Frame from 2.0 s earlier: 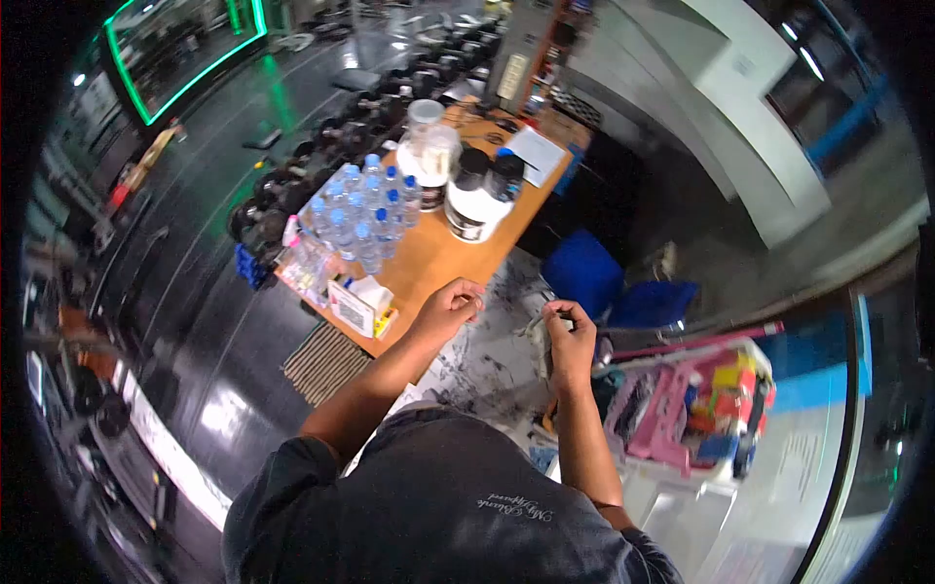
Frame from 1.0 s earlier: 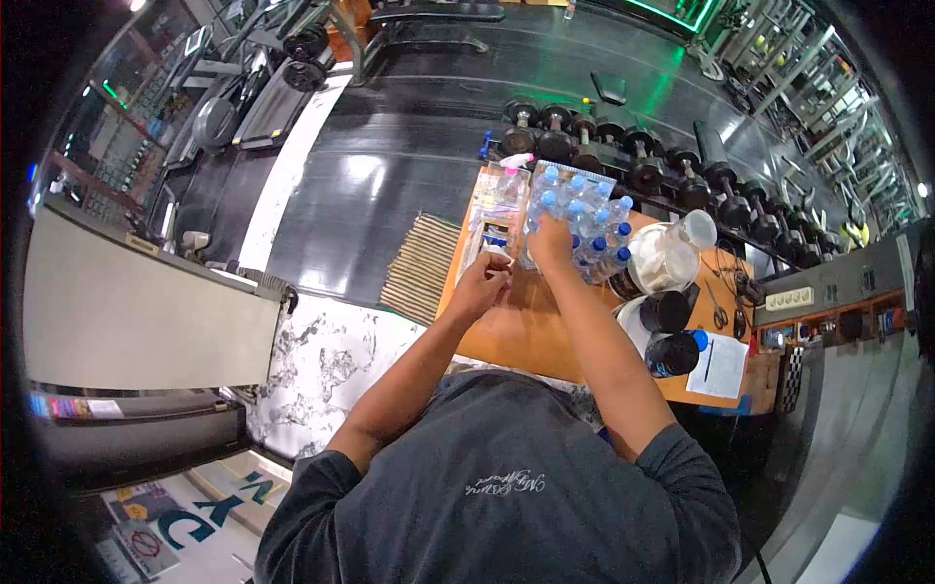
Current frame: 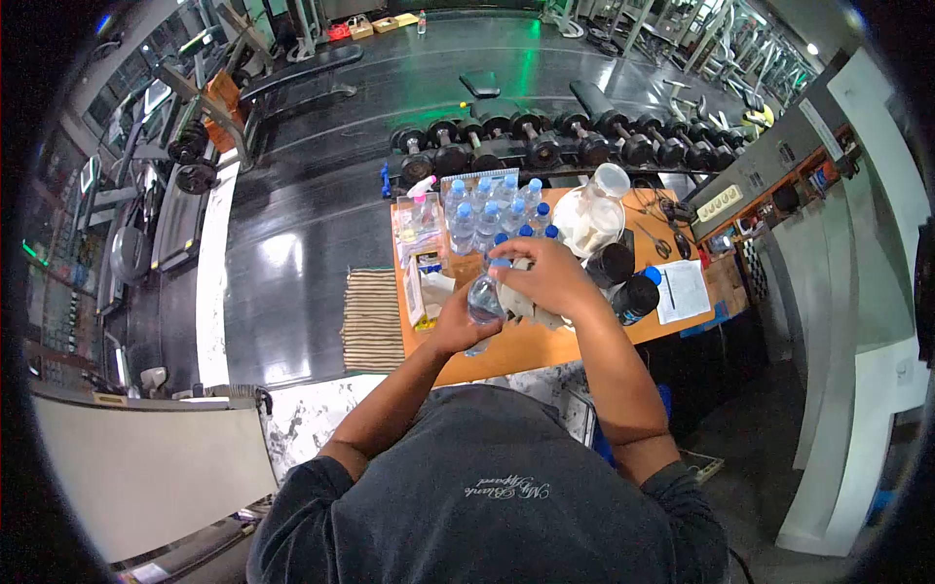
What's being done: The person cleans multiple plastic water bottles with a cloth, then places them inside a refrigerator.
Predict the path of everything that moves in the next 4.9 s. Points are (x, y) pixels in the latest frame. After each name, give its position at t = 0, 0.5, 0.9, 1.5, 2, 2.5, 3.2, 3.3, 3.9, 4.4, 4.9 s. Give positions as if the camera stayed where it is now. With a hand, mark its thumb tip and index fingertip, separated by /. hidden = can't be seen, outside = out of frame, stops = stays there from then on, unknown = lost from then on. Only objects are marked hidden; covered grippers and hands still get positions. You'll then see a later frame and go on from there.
grey cleaning cloth: (529, 304) (551, 249) (490, 288) (499, 265) (511, 239) (520, 249) (464, 273) (479, 254) (459, 313) (464, 341) (474, 308)
water bottle with light blue cap: (485, 302) (476, 303) (469, 316) (479, 326) (485, 322) (472, 303) (467, 304) (467, 301) (459, 284) (456, 285) (448, 279)
left hand: (503, 321)/(495, 283) (494, 321)/(484, 301) (494, 332)/(482, 297) (505, 336)/(503, 315) (499, 307)/(509, 310) (438, 270)/(487, 287) (421, 255)/(476, 273) (425, 254)/(479, 275) (415, 247)/(466, 255) (407, 245)/(458, 249) (394, 242)/(449, 250)
right hand: (496, 275)/(501, 262) (586, 225)/(553, 215) (477, 299)/(474, 261) (481, 263)/(493, 247) (496, 224)/(498, 229) (512, 228)/(516, 213) (457, 285)/(467, 247) (462, 260)/(476, 228) (450, 327)/(452, 291) (459, 357)/(456, 326) (462, 330)/(461, 289)

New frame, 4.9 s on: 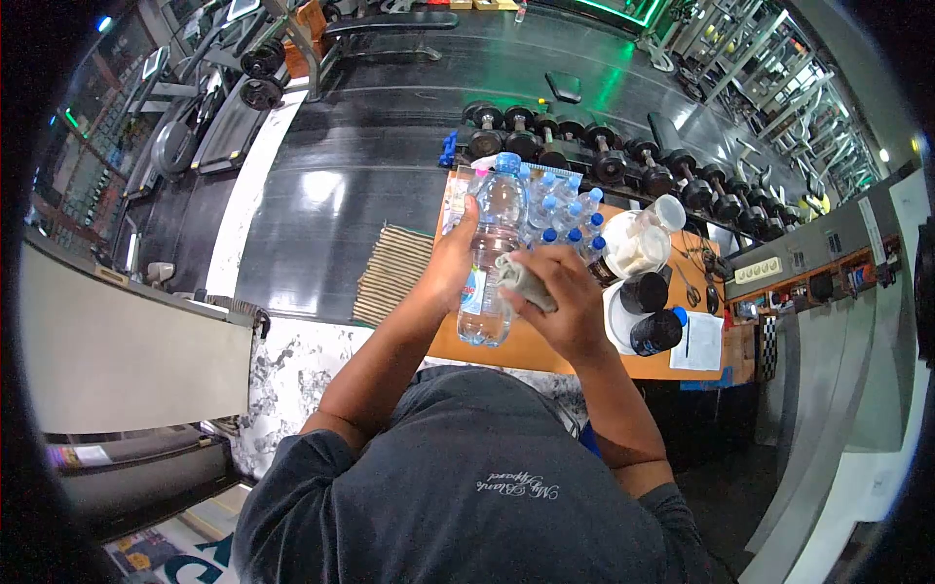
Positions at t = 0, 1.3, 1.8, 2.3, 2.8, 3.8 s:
grey cleaning cloth: (524, 282) (561, 309) (548, 215) (502, 278) (503, 302) (532, 343)
water bottle with light blue cap: (494, 253) (502, 264) (510, 285) (507, 267) (509, 258) (495, 252)
left hand: (462, 196)/(510, 221) (472, 213)/(524, 236) (487, 234)/(532, 261) (479, 220)/(525, 244) (484, 210)/(532, 234) (461, 202)/(521, 228)
right hand: (504, 300)/(518, 258) (536, 324)/(554, 282) (533, 230)/(541, 188) (509, 293)/(496, 251) (504, 319)/(491, 281) (499, 357)/(530, 318)

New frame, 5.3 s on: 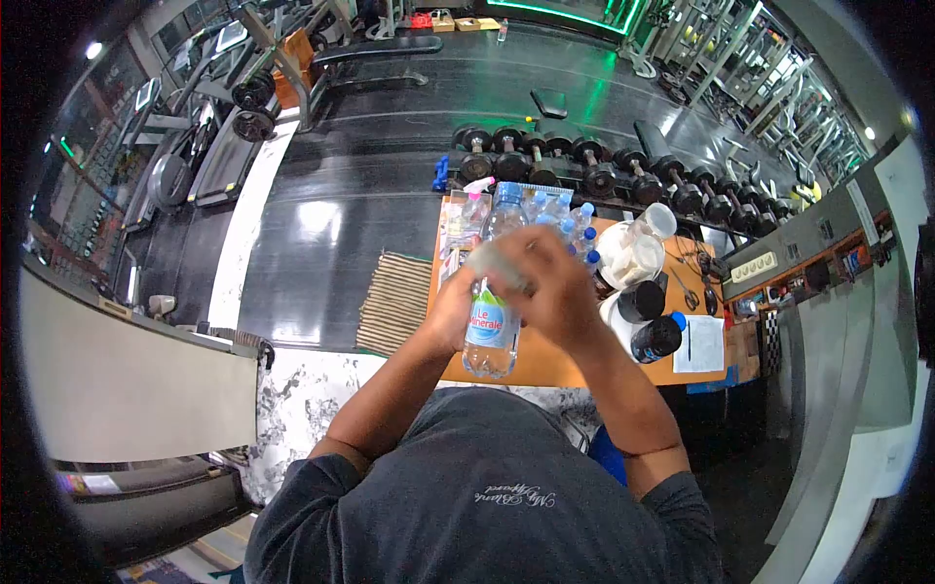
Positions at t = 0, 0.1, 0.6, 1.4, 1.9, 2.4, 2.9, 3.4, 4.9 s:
grey cleaning cloth: (497, 266) (483, 295) (513, 284) (546, 329) (540, 341) (531, 239) (519, 247) (499, 285) (516, 358)
water bottle with light blue cap: (497, 295) (497, 277) (503, 284) (484, 263) (506, 260) (508, 300) (497, 300) (502, 286) (498, 276)
left hand: (466, 238)/(512, 257) (472, 241)/(514, 253) (477, 238)/(522, 264) (448, 219)/(509, 243) (477, 215)/(527, 236) (483, 246)/(531, 281) (484, 255)/(518, 271) (476, 238)/(518, 257) (478, 235)/(522, 256)
right hand: (495, 285)/(496, 246) (485, 311)/(481, 275) (505, 299)/(507, 264) (527, 350)/(539, 309) (512, 364)/(525, 325) (523, 243)/(534, 198) (504, 262)/(500, 231) (493, 300)/(490, 270) (492, 376)/(511, 335)

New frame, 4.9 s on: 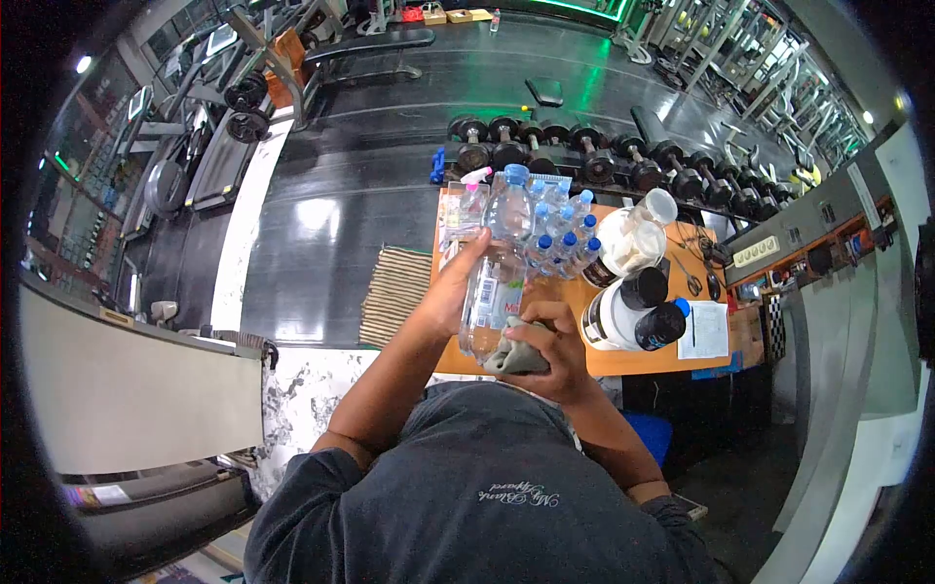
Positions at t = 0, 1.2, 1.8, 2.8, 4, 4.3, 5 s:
grey cleaning cloth: (517, 350) (470, 285) (477, 336) (512, 365) (470, 294) (475, 285) (497, 308)
water bottle with light blue cap: (497, 267) (488, 289) (489, 274) (475, 274) (490, 309) (487, 292) (477, 274)
left hand: (474, 226)/(521, 246) (465, 269)/(501, 262) (457, 237)/(504, 257) (439, 234)/(499, 254) (465, 252)/(503, 266) (459, 243)/(499, 254) (445, 232)/(496, 251)
right hand: (494, 370)/(512, 327) (479, 310)/(463, 266) (481, 349)/(460, 323) (481, 383)/(510, 346) (471, 301)/(464, 273) (465, 307)/(464, 273) (488, 316)/(492, 287)

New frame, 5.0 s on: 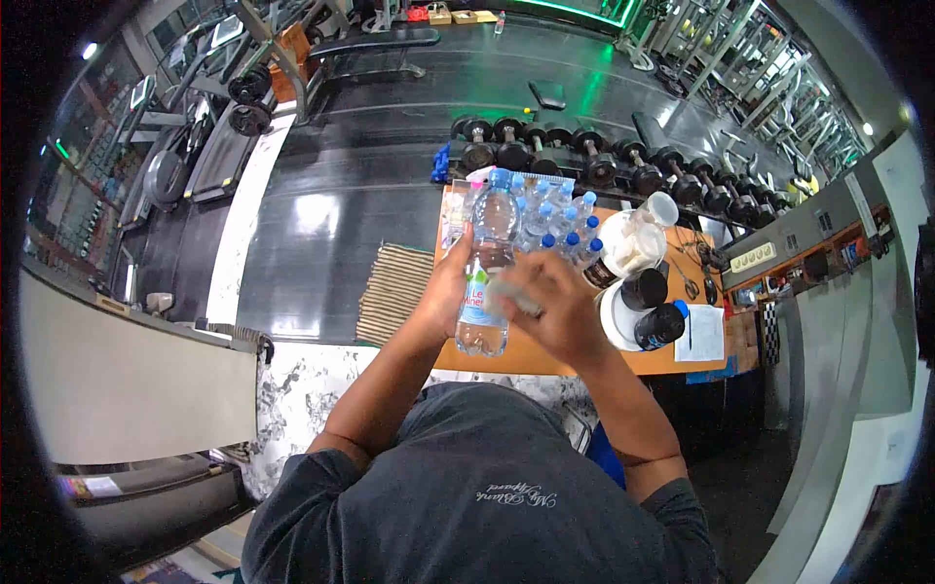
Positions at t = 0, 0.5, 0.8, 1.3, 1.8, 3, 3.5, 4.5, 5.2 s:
grey cleaning cloth: (511, 298) (558, 332) (505, 342) (443, 507) outside (392, 512) hidden hidden (387, 510)
water bottle with light blue cap: (489, 266) (488, 269) (465, 281) (466, 469) outside (401, 519) (409, 546) hidden hidden
left hand: (459, 223)/(508, 244) (456, 227)/(503, 253) (441, 246)/(485, 273) (444, 456)/(493, 451) (350, 583)/outside (382, 503)/(414, 518) (410, 540)/(424, 543) (424, 556)/(433, 558) (393, 523)/(420, 521)
right hand: (502, 305)/(507, 277) (569, 305)/(553, 322) (492, 318)/(503, 294) (448, 475)/(491, 477) outside (405, 508)/(406, 528) (418, 542)/(415, 554) (427, 571)/(438, 567) (409, 519)/(412, 535)

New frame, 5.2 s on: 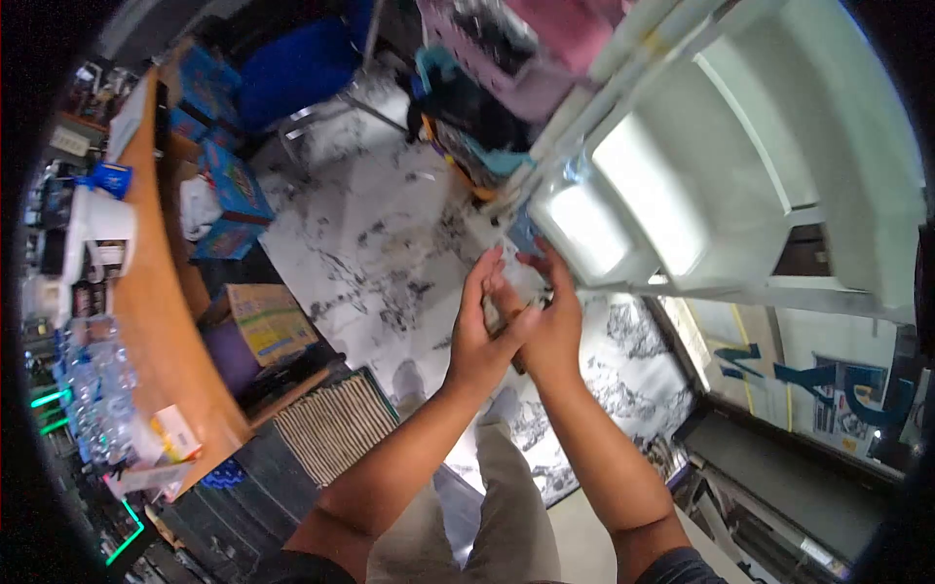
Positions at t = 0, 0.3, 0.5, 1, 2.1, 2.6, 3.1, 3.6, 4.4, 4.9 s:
grey cleaning cloth: (514, 343) outside hidden hidden (76, 399) (74, 399) hidden hidden hidden hidden
left hand: (534, 312)/(491, 252) outside/(344, 434) unknown
right hand: (497, 284)/(543, 241) outside/(635, 385) unknown

